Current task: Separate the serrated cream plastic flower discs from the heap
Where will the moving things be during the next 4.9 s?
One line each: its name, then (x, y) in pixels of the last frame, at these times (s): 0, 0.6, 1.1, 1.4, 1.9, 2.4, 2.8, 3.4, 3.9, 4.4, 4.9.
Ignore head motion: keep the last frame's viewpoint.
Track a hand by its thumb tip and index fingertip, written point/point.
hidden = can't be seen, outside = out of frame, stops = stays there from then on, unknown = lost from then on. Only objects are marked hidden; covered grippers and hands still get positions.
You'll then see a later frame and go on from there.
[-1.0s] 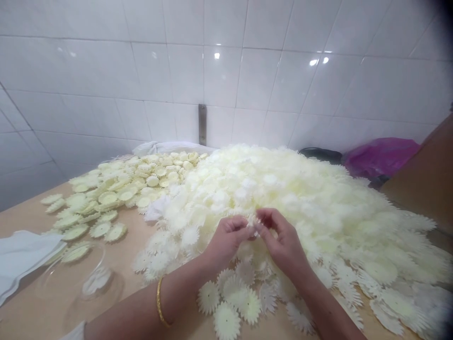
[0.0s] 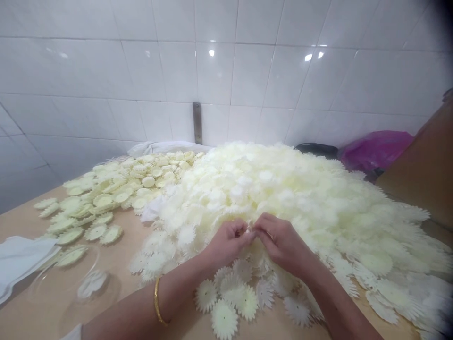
left hand: (257, 232)/(247, 243) (251, 222)/(248, 234) (251, 225)/(241, 236) (255, 227)/(240, 238) (249, 221)/(243, 234) (249, 220)/(245, 235) (251, 221)/(254, 234) (252, 225)/(251, 238) (252, 224)/(252, 234) (246, 216)/(250, 230) (250, 222)/(250, 232)
right hand: (259, 229)/(255, 238) (258, 217)/(260, 226) (255, 217)/(257, 224) (291, 201)/(289, 212) (273, 210)/(269, 214) (253, 223)/(252, 229) (256, 220)/(256, 229) (257, 229)/(249, 235) (258, 221)/(256, 230) (256, 224)/(253, 233) (258, 220)/(256, 228)

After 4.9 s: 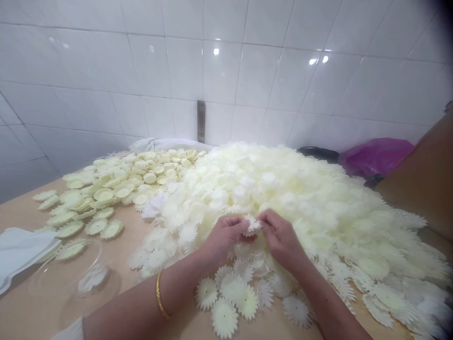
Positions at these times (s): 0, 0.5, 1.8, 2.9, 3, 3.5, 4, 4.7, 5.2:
left hand: (253, 222)/(253, 232) (254, 222)/(250, 233) (250, 222)/(243, 233) (252, 224)/(251, 233) (251, 225)/(249, 233) (252, 225)/(247, 233) (255, 228)/(248, 236) (250, 219)/(249, 233) (253, 225)/(257, 231)
right hand: (261, 221)/(258, 228) (261, 218)/(263, 226) (269, 215)/(266, 222) (262, 220)/(262, 227) (262, 219)/(261, 226) (256, 219)/(259, 227) (275, 212)/(274, 221) (263, 222)/(257, 224) (261, 229)/(253, 234)

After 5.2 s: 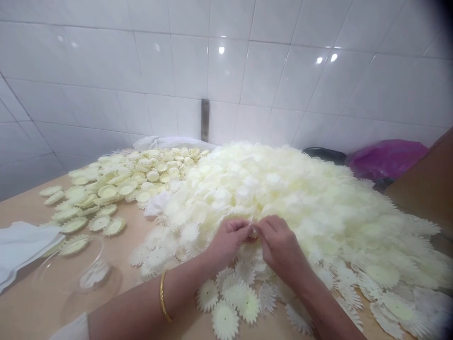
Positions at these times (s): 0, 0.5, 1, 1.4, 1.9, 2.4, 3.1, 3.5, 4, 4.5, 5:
left hand: (255, 226)/(259, 232) (254, 222)/(258, 231) (255, 226)/(250, 235) (258, 226)/(255, 235) (251, 221)/(245, 232) (254, 223)/(256, 233) (256, 226)/(257, 235) (253, 223)/(253, 234) (252, 222)/(256, 234) stops
right hand: (264, 231)/(255, 236) (263, 227)/(258, 234) (264, 224)/(261, 230) (288, 215)/(286, 216) (267, 222)/(263, 228) (262, 228)/(257, 236) (262, 230)/(257, 236) (266, 224)/(263, 230) (258, 229)/(252, 229) (260, 228)/(257, 233) (263, 227)/(261, 236)

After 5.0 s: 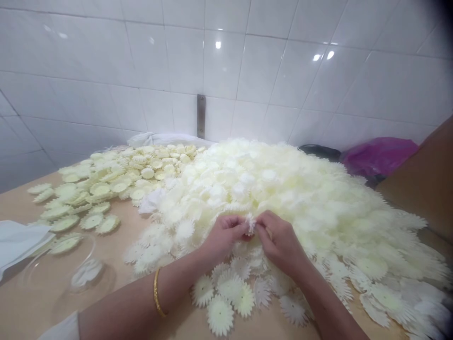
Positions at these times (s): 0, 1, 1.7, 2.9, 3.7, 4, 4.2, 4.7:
stack of serrated cream flower discs: (250, 225) (247, 225) (248, 226) (248, 226) (247, 222) (248, 224) (253, 226) (259, 229)
left hand: (252, 224)/(252, 231) (248, 225)/(242, 232) (250, 220)/(253, 230) (248, 218)/(250, 232) (248, 218)/(246, 231) (251, 224)/(247, 232) (252, 226)/(248, 234) (256, 229)/(254, 238)
right hand: (258, 224)/(256, 232) (257, 223)/(258, 231) (256, 225)/(251, 231) (256, 224)/(253, 231) (262, 217)/(262, 221) (258, 219)/(257, 227) (266, 213)/(267, 224) (298, 204)/(295, 216)

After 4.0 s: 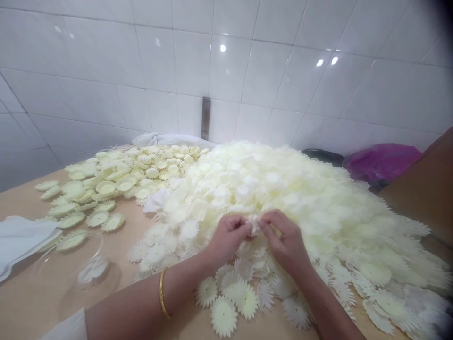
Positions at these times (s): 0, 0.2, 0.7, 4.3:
stack of serrated cream flower discs: (253, 226) (257, 228) (264, 231) (252, 211)
left hand: (256, 226)/(252, 234) (257, 228)/(252, 235) (261, 231)/(259, 239) (256, 206)/(251, 217)
right hand: (263, 221)/(262, 229) (271, 216)/(271, 226) (303, 208)/(299, 219) unknown

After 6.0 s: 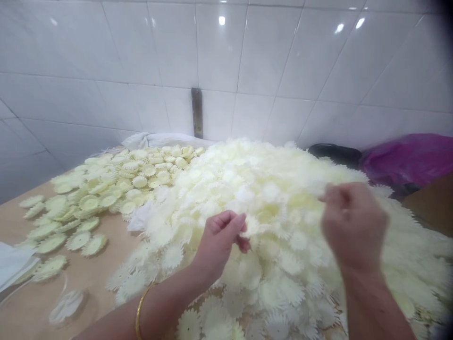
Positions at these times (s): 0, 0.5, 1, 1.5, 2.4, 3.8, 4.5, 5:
stack of serrated cream flower discs: (249, 226) (246, 230) (242, 240) (241, 228) (244, 226) (247, 234) (245, 230) (244, 228)
left hand: (247, 217)/(244, 233) (255, 230)/(249, 225) (251, 221)/(233, 236) (239, 207)/(244, 223) (256, 229)/(254, 233) (256, 231)/(253, 237) (255, 227)/(256, 238) (253, 240)/(255, 241)
right hand: (320, 190)/(319, 204) (333, 204)/(331, 214) (251, 242)/(255, 231) (252, 226)/(244, 229) (250, 219)/(253, 217) (284, 216)/(278, 217) (257, 220)/(256, 235) (245, 236)/(241, 217)

